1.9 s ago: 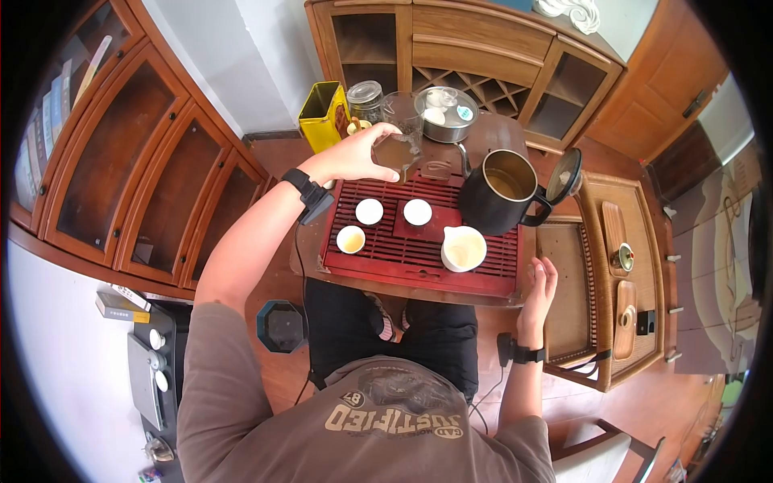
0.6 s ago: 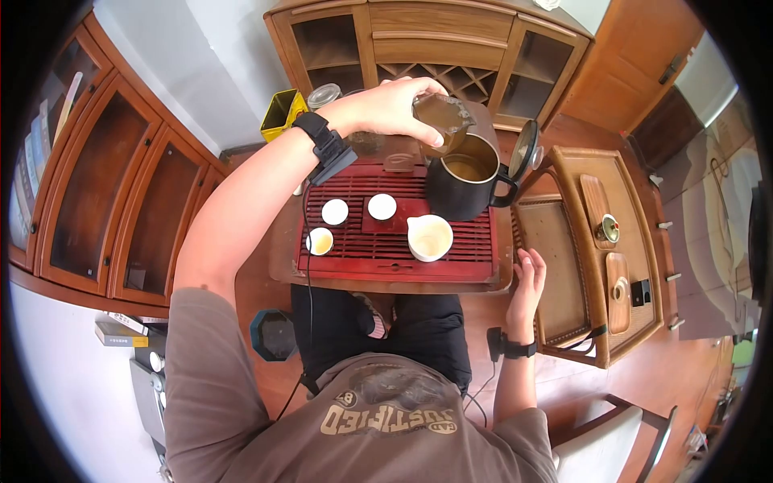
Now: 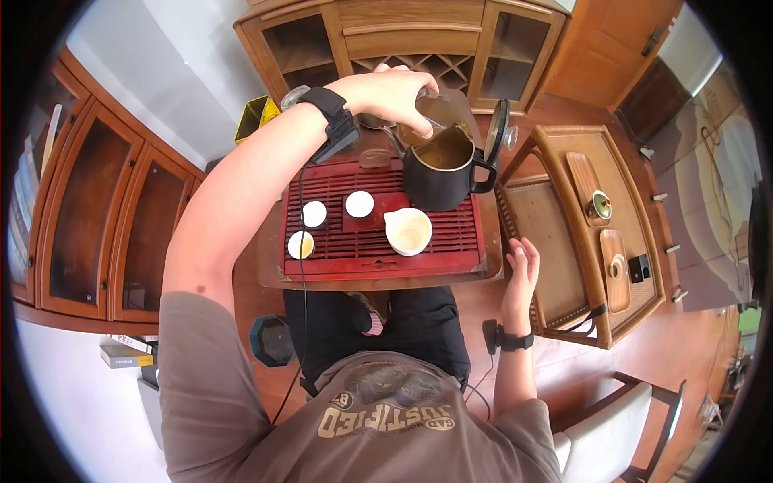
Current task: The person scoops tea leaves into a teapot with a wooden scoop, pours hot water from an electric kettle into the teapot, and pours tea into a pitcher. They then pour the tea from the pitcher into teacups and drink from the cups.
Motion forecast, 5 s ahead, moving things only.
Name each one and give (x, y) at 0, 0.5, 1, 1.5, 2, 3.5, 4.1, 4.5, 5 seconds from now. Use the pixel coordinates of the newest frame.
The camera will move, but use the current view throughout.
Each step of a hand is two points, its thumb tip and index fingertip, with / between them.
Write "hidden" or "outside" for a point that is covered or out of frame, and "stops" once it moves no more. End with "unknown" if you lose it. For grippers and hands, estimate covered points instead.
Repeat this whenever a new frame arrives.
small clear glass pitcher: (431, 116) (431, 115) (436, 119) (435, 111) (433, 103) (308, 169) stops
left hand: (424, 135)/(432, 91) (416, 135)/(432, 93) (414, 132)/(438, 94) (442, 110)/(462, 102) (420, 125)/(427, 82) (262, 202)/(252, 185) (271, 240)/(267, 233) (288, 246)/(277, 233) (316, 258)/(292, 229)
right hand: (521, 250)/(521, 238) (522, 252)/(523, 240) (520, 251)/(521, 239) (517, 249)/(517, 237) (513, 246)/(513, 234) (494, 144)/(536, 105) (414, 159)/(428, 122) (412, 158)/(422, 129) (440, 219)/(454, 192)

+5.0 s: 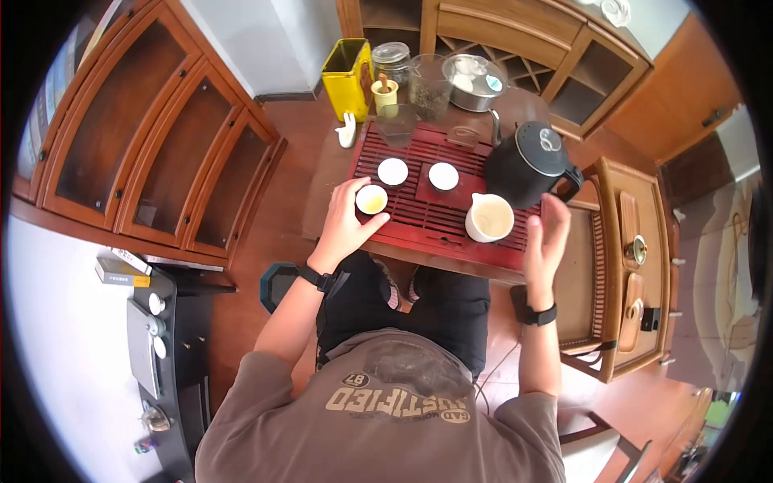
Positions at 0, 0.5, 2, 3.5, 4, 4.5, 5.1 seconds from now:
small white teacup: (371, 199) (370, 198) (383, 154) (382, 197) hidden hidden (380, 197)
small white teacup: (393, 171) (393, 171) (393, 171) (393, 171) (391, 172) (393, 172) (371, 112)
left hand: (385, 217)/(370, 181) (383, 213)/(369, 182) (383, 170)/(390, 136) (390, 214)/(376, 176) (401, 190)/(384, 162) (402, 183)/(387, 161) (381, 132)/(369, 101)
right hand: (529, 217)/(547, 195) (474, 236)/(520, 204) stops

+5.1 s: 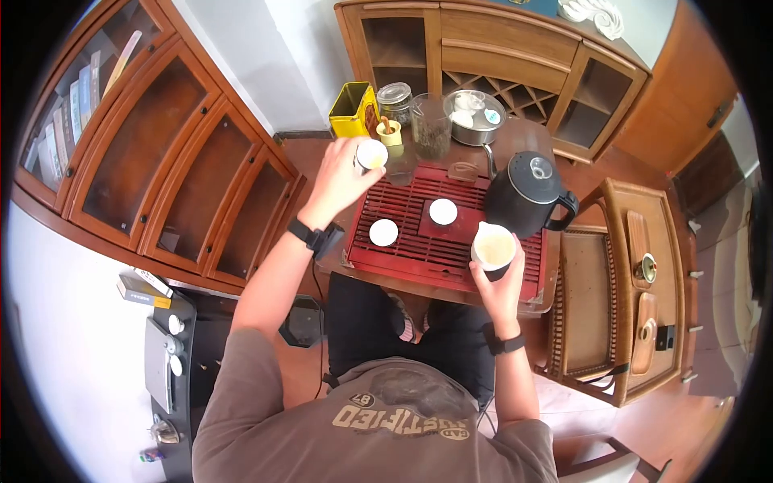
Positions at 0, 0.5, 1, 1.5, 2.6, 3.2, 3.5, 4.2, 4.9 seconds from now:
small white teacup: (371, 155) (383, 137) (383, 152) (384, 169) (383, 206) (383, 206) (386, 206) (389, 195) (389, 195)
left hand: (380, 172)/(369, 144) (380, 150)/(384, 123) (381, 133)/(400, 111) (393, 184)/(384, 161) (387, 244)/(370, 218) (385, 232)/(367, 207) (391, 217)/(377, 196) (388, 232)/(368, 203) (387, 234)/(371, 209)

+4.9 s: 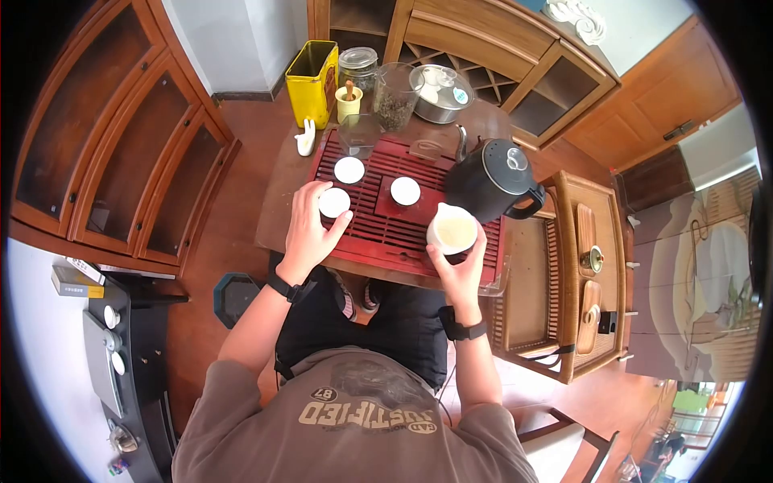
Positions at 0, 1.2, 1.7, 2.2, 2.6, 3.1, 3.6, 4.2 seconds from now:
black electric kettle with hinged lid: (488, 180) (489, 183) (501, 211) (508, 206) (490, 180) stops
white ceramic tea pitcher: (453, 231) (416, 226) (416, 226) (416, 226) (416, 226) (416, 226) (422, 230) (433, 231)
left hand: (345, 214)/(330, 185) (337, 210)/(323, 188) (339, 211)/(323, 189) (338, 211)/(322, 190) (337, 212)/(324, 192) (357, 229)/(357, 219) (383, 205)/(413, 185) (391, 203)/(405, 185)
right hand: (428, 247)/(471, 219) (548, 194)/(532, 207) (565, 221)/(548, 243) (570, 211)/(552, 232) (547, 186)/(532, 207) (483, 237)/(507, 217) (403, 251)/(453, 208) (413, 249)/(460, 215)

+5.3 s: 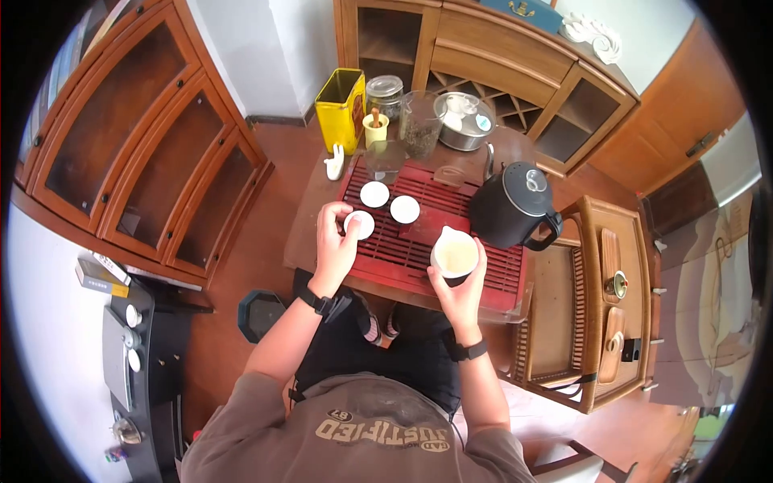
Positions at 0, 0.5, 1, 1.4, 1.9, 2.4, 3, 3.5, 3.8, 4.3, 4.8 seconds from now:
yellow tea tin: (342, 109) (342, 109) (342, 109) (342, 109) (342, 109) (342, 109) (326, 85) (262, 181) (309, 289) (383, 319) (295, 230)
left hand: (356, 220)/(349, 213) (366, 237)/(358, 212) (367, 242)/(364, 213) (369, 242)/(365, 213) (365, 236)/(361, 213) (321, 130)/(310, 109) (317, 103)/(307, 94) (260, 238)/(250, 222) (278, 334)/(270, 267) (293, 391)/(305, 410) (275, 288)/(260, 279)
right hand: (431, 269)/(477, 239) (430, 270)/(484, 242) (430, 272)/(476, 240) (430, 271)/(475, 240) (430, 272)/(473, 241) (431, 271)/(474, 240) (431, 272)/(474, 241) (466, 286)/(493, 244) (377, 334)/(412, 268) (383, 381)/(381, 327) (375, 348)/(405, 283)

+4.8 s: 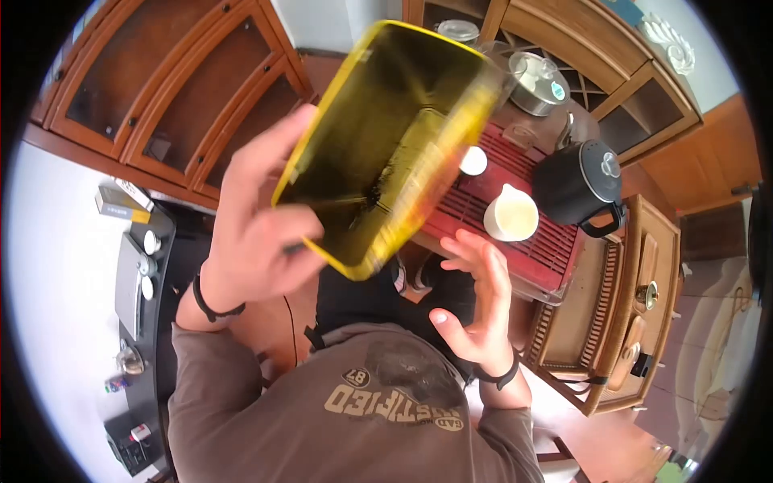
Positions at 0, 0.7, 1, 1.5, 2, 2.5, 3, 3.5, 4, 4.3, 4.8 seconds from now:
yellow tea tin: (389, 147) (400, 27) (414, 42) (419, 49) stops
clear container of tea leaves: (495, 77) (495, 77) (495, 77) (495, 77) (497, 78) (497, 78) (527, 39) (503, 174) (439, 264) (435, 264) (443, 273)
left hand: (330, 223)/(315, 209) (383, 41)/(375, 32) (397, 49)/(392, 36) (452, 41)/(461, 28) (486, 76)/(493, 72) (494, 69)/(491, 64) (520, 22)/(512, 17) (425, 225)/(461, 223) (412, 323)/(437, 302) (439, 298)/(475, 270) (425, 306)/(443, 294)
right hand: (429, 311)/(489, 242) (550, 255)/(556, 248) (548, 253)/(557, 249) (546, 254)/(555, 248) (543, 256)/(554, 249) unknown

